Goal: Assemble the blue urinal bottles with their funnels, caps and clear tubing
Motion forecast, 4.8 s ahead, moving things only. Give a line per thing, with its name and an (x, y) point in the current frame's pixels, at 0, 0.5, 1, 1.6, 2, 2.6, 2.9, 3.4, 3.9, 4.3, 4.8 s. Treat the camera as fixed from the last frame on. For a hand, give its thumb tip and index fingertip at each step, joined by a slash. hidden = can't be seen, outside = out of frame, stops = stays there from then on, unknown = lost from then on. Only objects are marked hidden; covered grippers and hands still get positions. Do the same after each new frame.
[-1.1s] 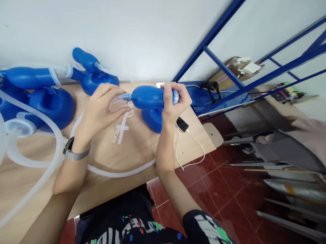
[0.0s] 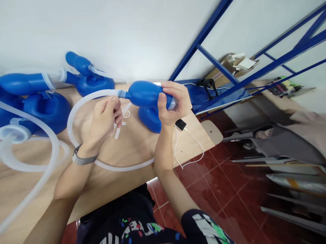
blue funnel with handle: (146, 94) (148, 101) (144, 103) (159, 98) (137, 99) (122, 108) (120, 110) (96, 102) (109, 108) (113, 114) (103, 116)
clear tubing with connector cap: (115, 168) (114, 172) (114, 171) (130, 157) stops
white plastic rim ring: (172, 102) hidden hidden hidden hidden (134, 102) (131, 105) (103, 87) (118, 103) (123, 108) (164, 83)
clear cap with strap: (174, 103) (178, 102) (168, 99) (158, 96) (151, 94) (136, 100) (146, 98) (144, 109) (140, 114) (136, 120) (136, 120)
left hand: (121, 96)/(111, 109) (117, 100)/(112, 98) (130, 112)/(122, 106) (122, 104)/(115, 109) (119, 112)/(110, 92) (127, 118)/(126, 96) (127, 120)/(125, 103) (108, 107)/(99, 101) (116, 118)/(110, 101) (118, 124)/(116, 110) (110, 122)/(102, 115)
right hand: (158, 94)/(157, 93) (174, 93)/(159, 84) (163, 93)/(153, 81) (184, 91)/(167, 82) (144, 87)/(137, 77) (138, 91)/(125, 83) (149, 86)/(140, 80) (137, 97)/(133, 92) (119, 114)/(122, 112) (123, 119)/(127, 117) (160, 87)/(161, 88)

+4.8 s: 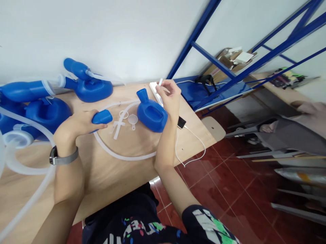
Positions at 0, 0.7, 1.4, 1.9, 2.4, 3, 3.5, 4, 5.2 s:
blue funnel with handle: (102, 118) (114, 123) (109, 121) (109, 121) (109, 121) (109, 121) (114, 121) (105, 109) (129, 103)
blue urinal bottle: (151, 114) (151, 114) (147, 114) (147, 116) (149, 116) (148, 118) (160, 116) stops
white plastic rim ring: (160, 83) (142, 87) (130, 102) (130, 104) (131, 108) (130, 107) (134, 103) (138, 99) (138, 99)
white plastic rim ring: (124, 114) (124, 114) (124, 114) (124, 114) (124, 114) (124, 114) (124, 114) (124, 114) (141, 98)
left hand: (110, 124)/(102, 117) (117, 116)/(113, 113) (132, 105)/(128, 105) (135, 106)/(132, 99) (138, 109)/(138, 99) (130, 101)/(131, 93) (117, 126)/(114, 116) (108, 115)/(105, 102) (125, 114)/(128, 91)
right hand: (156, 86)/(158, 87) (144, 91)/(141, 90) (138, 108)/(136, 100) (136, 112)/(136, 106) (136, 113)/(135, 108) (138, 112)/(136, 103) (124, 106)/(120, 105) (122, 115)/(118, 111) (136, 91)/(136, 86)

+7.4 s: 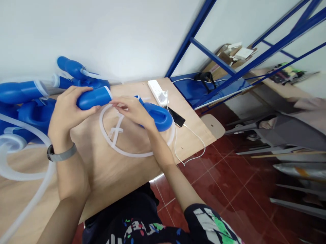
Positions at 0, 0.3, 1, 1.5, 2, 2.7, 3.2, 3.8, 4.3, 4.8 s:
blue funnel with handle: (94, 99) (96, 102) (118, 103) (120, 103) (122, 103) (128, 105) (128, 106) (122, 106) (120, 106) (126, 115)
white plastic rim ring: (108, 94) (110, 98) (134, 99) (134, 100) (140, 99) (147, 94) hidden hidden hidden (149, 116)
clear cap with strap: (117, 106) (118, 113) (139, 97) (136, 101) (143, 99) (150, 94) (149, 101) (150, 107) (151, 112) (151, 117)
left hand: (100, 105)/(93, 91) (102, 107)/(96, 95) (121, 111)/(119, 95) (122, 111)/(119, 91) (129, 115)/(122, 92) (132, 116)/(130, 104) (139, 116)/(129, 92) (134, 115)/(123, 89) (130, 112)/(114, 84) (134, 123)/(129, 102)
right hand: (115, 107)/(109, 103) (118, 101)/(116, 102) (134, 95)/(128, 75) (130, 112)/(127, 81) (128, 104)/(126, 75) (122, 94)/(128, 93) (150, 106)/(134, 68) (137, 90)/(130, 82) (134, 90)/(128, 95) (136, 104)/(137, 101)

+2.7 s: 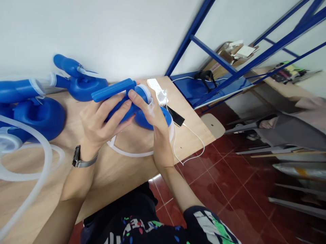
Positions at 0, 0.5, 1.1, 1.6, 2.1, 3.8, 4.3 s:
blue funnel with handle: (125, 105) (124, 106) (118, 106) (115, 106) (122, 115) (122, 120) (105, 120)
white plastic rim ring: (144, 94) hidden hidden hidden (146, 117) hidden hidden
clear cap with strap: (147, 94) (146, 101) (147, 107) (148, 112) (149, 117) (130, 114) hidden
left hand: (129, 116)/(126, 103) (135, 116)/(125, 92) (131, 115)/(119, 88) (126, 112)/(110, 83) (130, 123)/(126, 102) (118, 117)/(119, 116) (120, 93)/(124, 91)
right hand: (118, 94)/(125, 92) (146, 106)/(130, 67) (133, 90)/(126, 81) (130, 89)/(124, 94) (132, 104)/(133, 101) (134, 85)/(132, 89) (121, 95)/(120, 86)

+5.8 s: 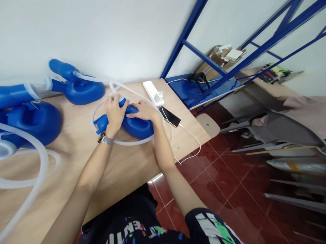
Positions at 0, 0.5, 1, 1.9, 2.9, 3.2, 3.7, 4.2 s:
blue funnel with handle: (102, 122) (102, 122) (102, 122) (102, 122) (102, 122) (102, 122) (102, 122) (108, 118)
left hand: (125, 101)/(121, 98) (124, 102)/(121, 98) (124, 102)/(122, 94) (123, 101)/(121, 96) (126, 102)/(120, 98) (125, 102)/(121, 99) (125, 105)/(121, 99) (111, 122)/(106, 109)
right hand: (126, 115)/(129, 106) (124, 119)/(127, 107) (123, 122)/(119, 103) (124, 118)/(119, 104) (127, 110)/(120, 102) (126, 110)/(119, 104) (127, 110)/(119, 101) (129, 107)/(125, 98)

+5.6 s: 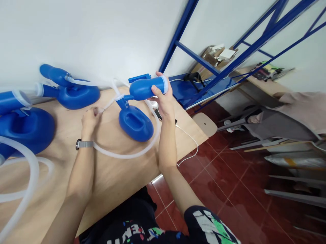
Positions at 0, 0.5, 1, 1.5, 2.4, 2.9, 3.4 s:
blue funnel with handle: (146, 88) (136, 95) (143, 86) (128, 91) hidden hidden (135, 96)
clear tubing with connector cap: (138, 155) (132, 159) (129, 165) (127, 168) (124, 167) stops
white plastic rim ring: (164, 85) (152, 87) (163, 84) (150, 87) hidden hidden (159, 90)
clear cap with strap: (166, 85) (154, 86) (165, 84) (153, 87) hidden hidden (162, 90)
left hand: (102, 114)/(100, 111) (81, 109)/(75, 108) (106, 115)/(106, 113) (114, 128)/(115, 126) (111, 112)/(104, 112) (116, 113)/(109, 113) (119, 112)/(116, 112)
right hand: (151, 88)/(147, 72) (141, 92)/(140, 77) (151, 87)/(154, 70) (144, 90)/(137, 76) unknown

